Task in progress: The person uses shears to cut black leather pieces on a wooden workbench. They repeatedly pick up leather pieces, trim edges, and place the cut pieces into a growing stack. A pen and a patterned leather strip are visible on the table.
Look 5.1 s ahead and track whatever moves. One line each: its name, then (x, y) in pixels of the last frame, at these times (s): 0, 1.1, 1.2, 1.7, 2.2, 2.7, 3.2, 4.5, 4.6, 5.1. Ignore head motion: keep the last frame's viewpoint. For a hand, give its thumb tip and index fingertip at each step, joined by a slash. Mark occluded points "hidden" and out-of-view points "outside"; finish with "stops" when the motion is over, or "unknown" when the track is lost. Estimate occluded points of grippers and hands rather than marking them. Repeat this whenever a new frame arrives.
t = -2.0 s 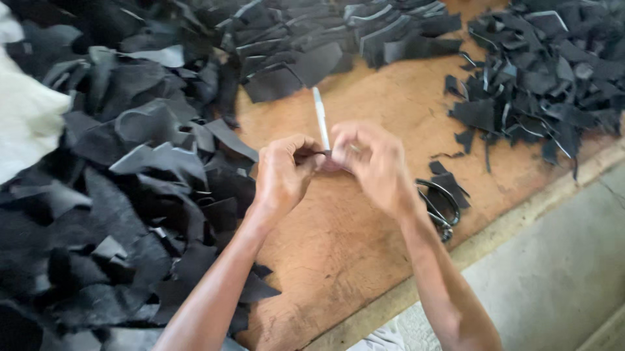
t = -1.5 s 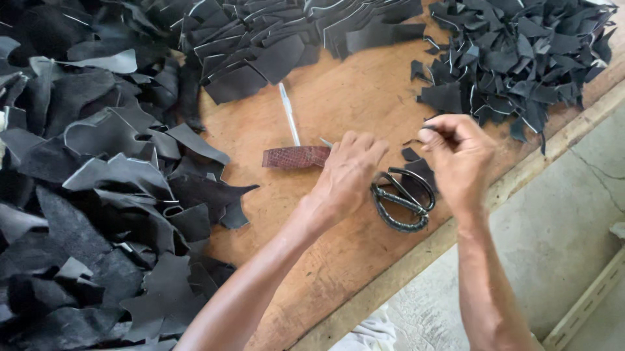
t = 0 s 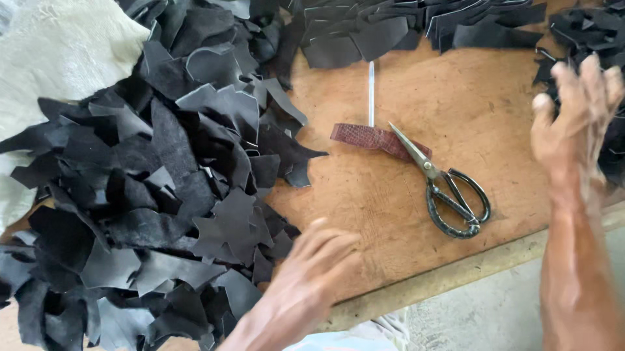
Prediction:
reddish-brown patterned leather strip: (379, 140) (379, 140) (379, 140) (379, 140) (379, 140) (379, 140) (379, 140) (379, 140) (379, 140) (369, 161)
tapered black leather piece: (330, 52) (330, 52) (330, 52) (340, 48) (402, 93) (423, 111) (420, 112) (414, 108) (413, 107) (400, 98)
short black leather piece: (380, 37) (380, 37) (380, 37) (375, 45) (455, 93) (456, 116) stops
white pen: (371, 95) (371, 95) (371, 95) (371, 95) (371, 95) (371, 95) (371, 95) (371, 95) (371, 95) (334, 96)
left hand: (329, 286)/(354, 259) (339, 205)/(342, 173) (347, 123)/(349, 102) (338, 63)/(343, 37) (400, 86)/(415, 76) (430, 97)/(438, 92) (426, 98)/(432, 89) (409, 104)/(422, 89) (405, 105)/(419, 88) (354, 128)/(367, 107)
right hand: (539, 100)/(555, 74) (385, 45)/(376, 14) (381, 42)/(375, 6) (371, 49)/(362, 12) (451, 84)/(443, 65) (444, 106)/(438, 88) (424, 112)/(427, 90) (425, 135)/(428, 93) (422, 133)/(427, 89) (421, 136)/(433, 92)

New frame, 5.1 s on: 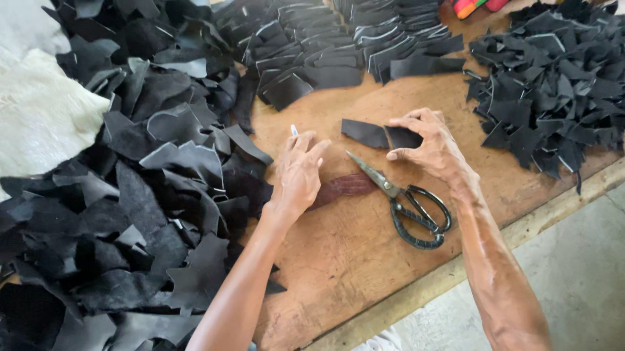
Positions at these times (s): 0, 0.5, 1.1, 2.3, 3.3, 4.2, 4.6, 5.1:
reddish-brown patterned leather strip: (334, 189) (341, 192) (341, 190) (360, 217) (402, 208) (411, 199) (425, 183) (289, 205)
short black leather piece: (404, 137) (401, 131) (387, 127) (395, 118) stops
white pen: (295, 134) (314, 207) stops
long irregular black leather scrap: hidden hidden hidden hidden hidden (128, 301) (128, 301) (145, 274)
left hand: (319, 159)/(328, 138) (333, 207)/(331, 178) (331, 204)/(329, 179) (352, 241)/(347, 212) outside/(90, 350) (203, 338)/(193, 334) (169, 325)/(129, 323) (186, 284)/(143, 272)
right hand: (380, 159)/(384, 118) (385, 149)/(386, 108) (369, 142)/(365, 105) (402, 200)/(405, 182) (415, 210)/(400, 174) (420, 200)/(418, 170) (432, 178)/(428, 167) (333, 213)/(322, 193)

